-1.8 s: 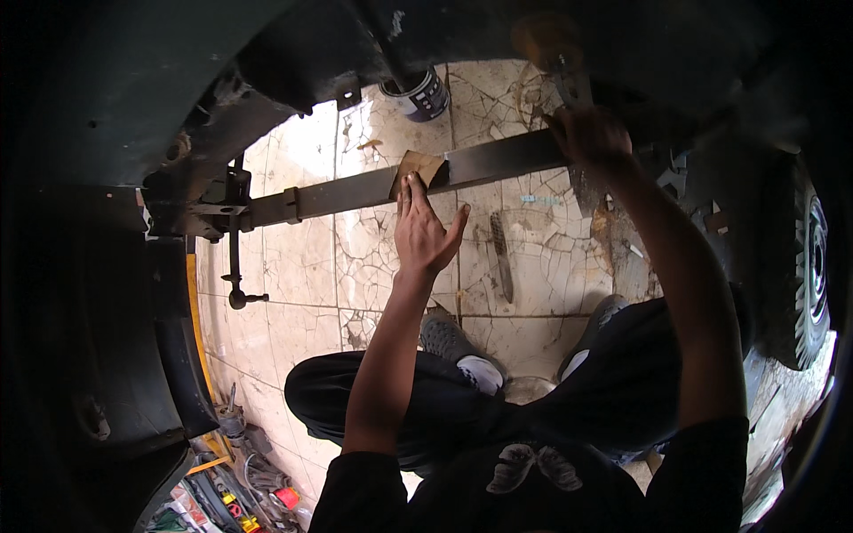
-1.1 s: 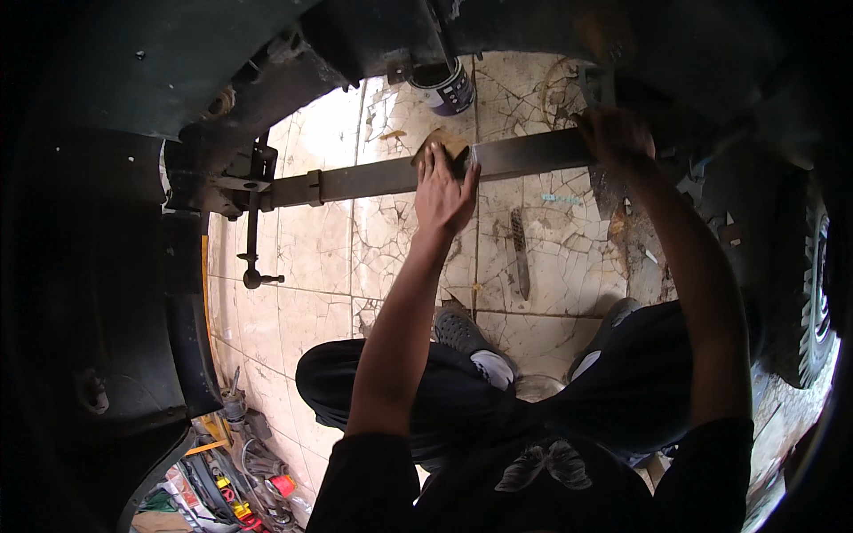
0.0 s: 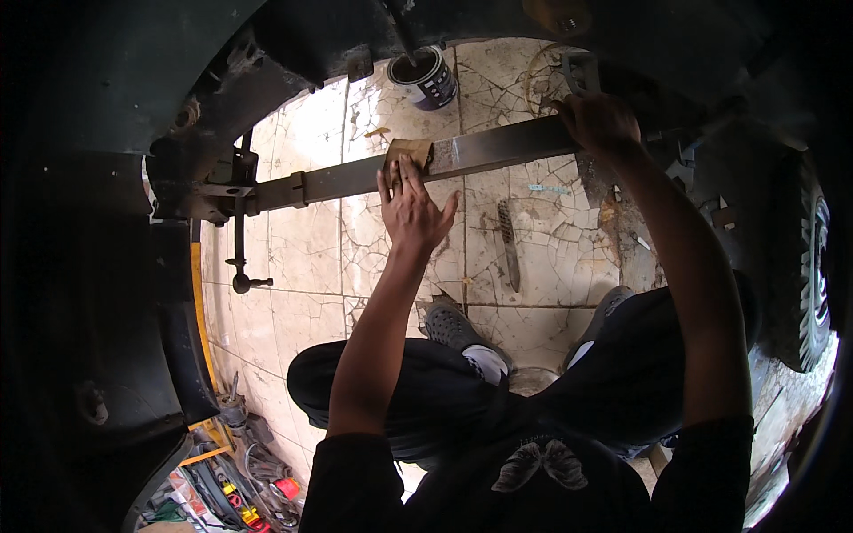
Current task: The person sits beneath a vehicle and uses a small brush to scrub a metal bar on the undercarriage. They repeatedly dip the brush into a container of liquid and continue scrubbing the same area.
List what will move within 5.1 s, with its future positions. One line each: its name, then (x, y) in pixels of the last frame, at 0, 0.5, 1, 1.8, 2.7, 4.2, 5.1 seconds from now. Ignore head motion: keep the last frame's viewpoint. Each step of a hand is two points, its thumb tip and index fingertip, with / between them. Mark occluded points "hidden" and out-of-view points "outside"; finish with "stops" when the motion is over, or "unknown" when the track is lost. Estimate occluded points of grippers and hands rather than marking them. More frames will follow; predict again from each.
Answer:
brown sandpaper piece: (409, 157) (409, 153) (410, 148) (421, 154) (416, 152) (447, 156) (466, 161)

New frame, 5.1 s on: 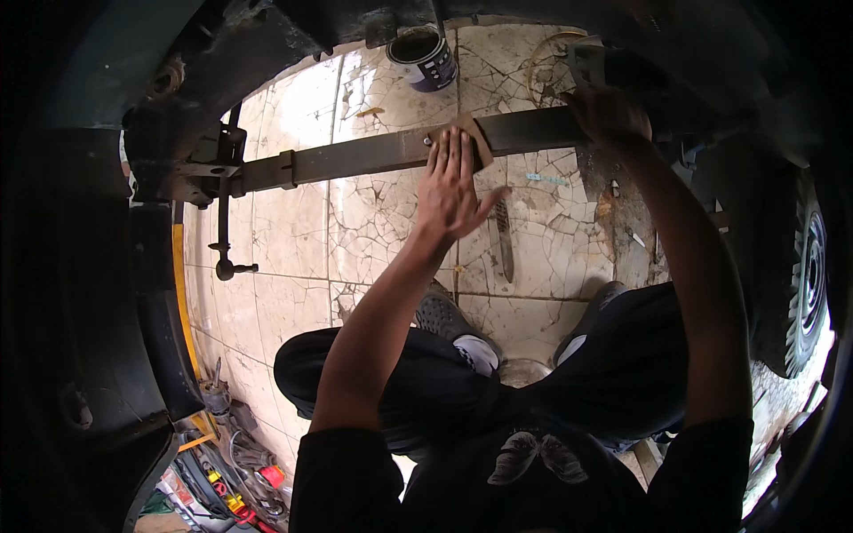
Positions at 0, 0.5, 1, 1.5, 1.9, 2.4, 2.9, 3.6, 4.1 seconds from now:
brown sandpaper piece: (465, 141) (472, 134) (471, 135) (469, 156) (478, 160) (480, 162) hidden hidden hidden
left hand: (506, 187)/(459, 132) (511, 179)/(465, 120) (492, 157)/(471, 133) (490, 94)/(474, 70) (499, 99)/(479, 70) (501, 100)/(483, 67) (507, 108)/(484, 69) (504, 76)/(476, 42) (486, 55)/(450, 31)

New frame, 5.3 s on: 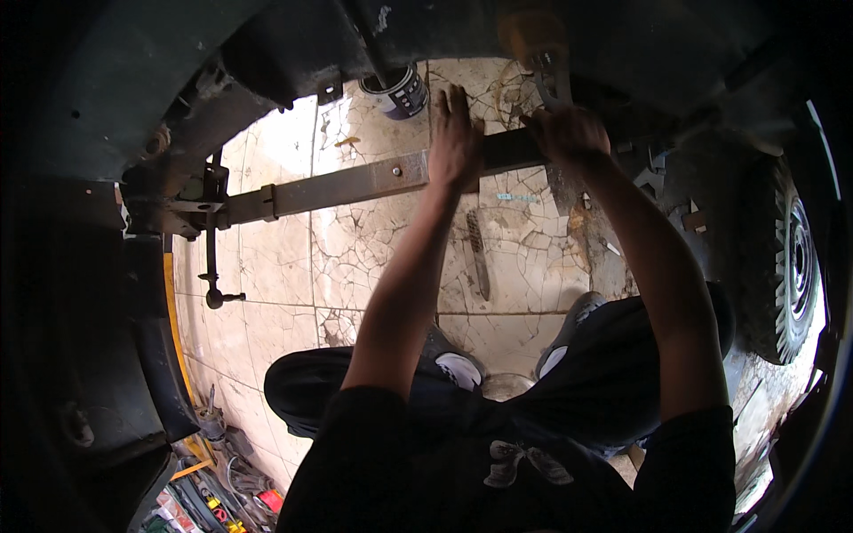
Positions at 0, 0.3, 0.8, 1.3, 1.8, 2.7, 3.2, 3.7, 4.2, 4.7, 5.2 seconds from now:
left hand: (481, 116)/(457, 84) (487, 107)/(458, 75) (501, 125)/(481, 91) (469, 114)/(441, 85) (475, 117)/(448, 87) (474, 127)/(460, 98) (472, 103)/(437, 80) (471, 98)/(441, 81) (489, 104)/(452, 79) (487, 114)/(455, 87) (493, 132)/(467, 102)
right hand: (525, 119)/(542, 121) (523, 119)/(539, 123) (531, 123)/(547, 124) (525, 115)/(541, 121) (529, 121)/(543, 122) (527, 116)/(545, 121) (525, 118)/(542, 122) (523, 115)/(540, 120) (527, 115)/(541, 121) (525, 119)/(540, 122) (530, 152)/(531, 120)

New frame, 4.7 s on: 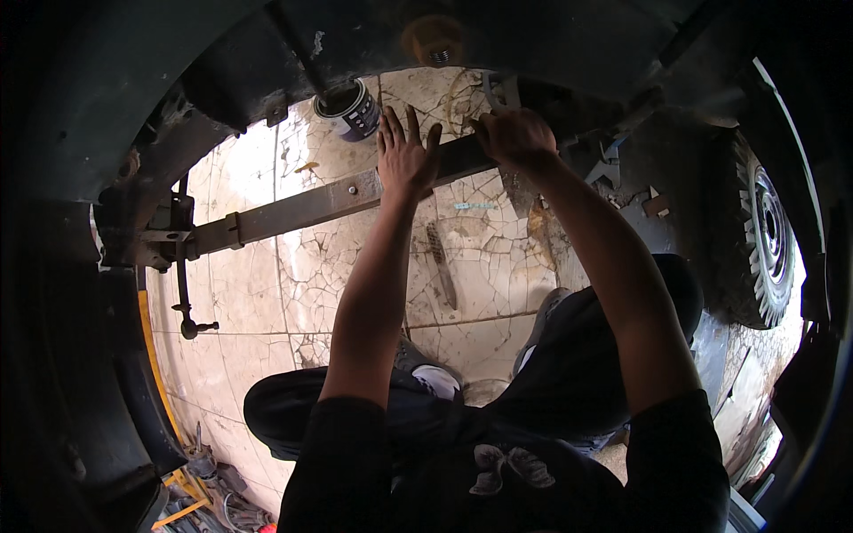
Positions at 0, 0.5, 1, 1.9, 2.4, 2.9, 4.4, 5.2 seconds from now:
brown sandpaper piece: (426, 192) hidden hidden hidden (394, 187) (395, 182) hidden hidden
left hand: (438, 127)/(406, 105) (445, 145)/(419, 118) (442, 144)/(420, 119) (430, 118)/(415, 96) (333, 118)/(353, 102) (342, 185)/(327, 166) (354, 186)/(331, 168) (346, 188)/(332, 174)
right hand: (474, 128)/(489, 130) (482, 160)/(480, 129) (477, 158)/(478, 126) (485, 146)/(483, 119) (399, 207)/(390, 161) (376, 213)/(388, 151) (374, 209)/(384, 145) (384, 215)/(385, 160)

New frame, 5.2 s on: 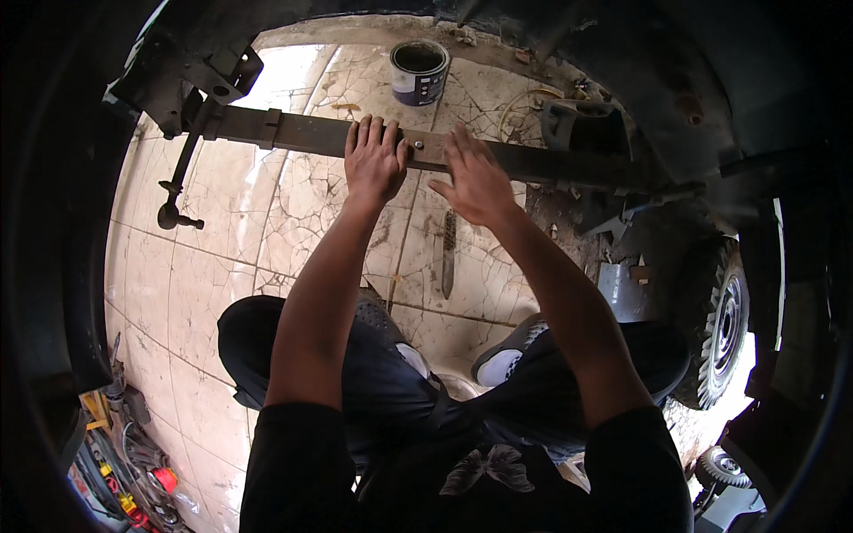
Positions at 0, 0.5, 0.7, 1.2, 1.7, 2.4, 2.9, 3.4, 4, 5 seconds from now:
right hand: (430, 180)/(452, 131) (416, 181)/(445, 131) (446, 146)/(483, 114) (449, 158)/(486, 124) (441, 163)/(484, 117) (420, 183)/(450, 120) (426, 170)/(454, 109) (406, 174)/(444, 113) (442, 180)/(474, 119) (426, 188)/(438, 127)

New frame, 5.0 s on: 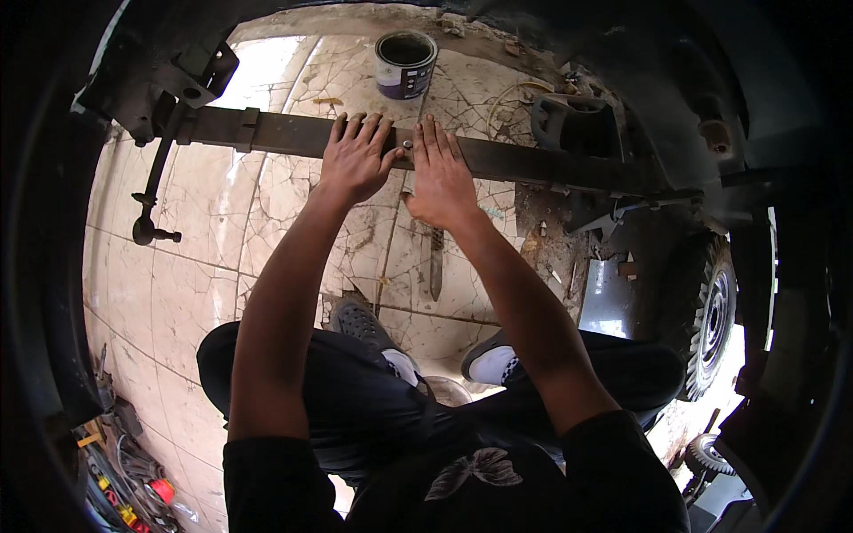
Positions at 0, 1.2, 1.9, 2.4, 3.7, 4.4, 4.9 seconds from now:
brown sandpaper piece: hidden hidden hidden hidden (418, 147) (486, 295) (471, 312)
left hand: (398, 147)/(384, 116) (389, 127)/(382, 127) (395, 130)/(389, 126) (392, 128)/(386, 123) (389, 123)/(383, 125) (437, 141)/(431, 131) (453, 302)/(447, 275)
right hand: (410, 189)/(422, 124) (406, 174)/(432, 112) (397, 169)/(421, 101) (382, 181)/(414, 107) (421, 188)/(394, 133) (505, 323)/(522, 251) (489, 323)/(505, 266)

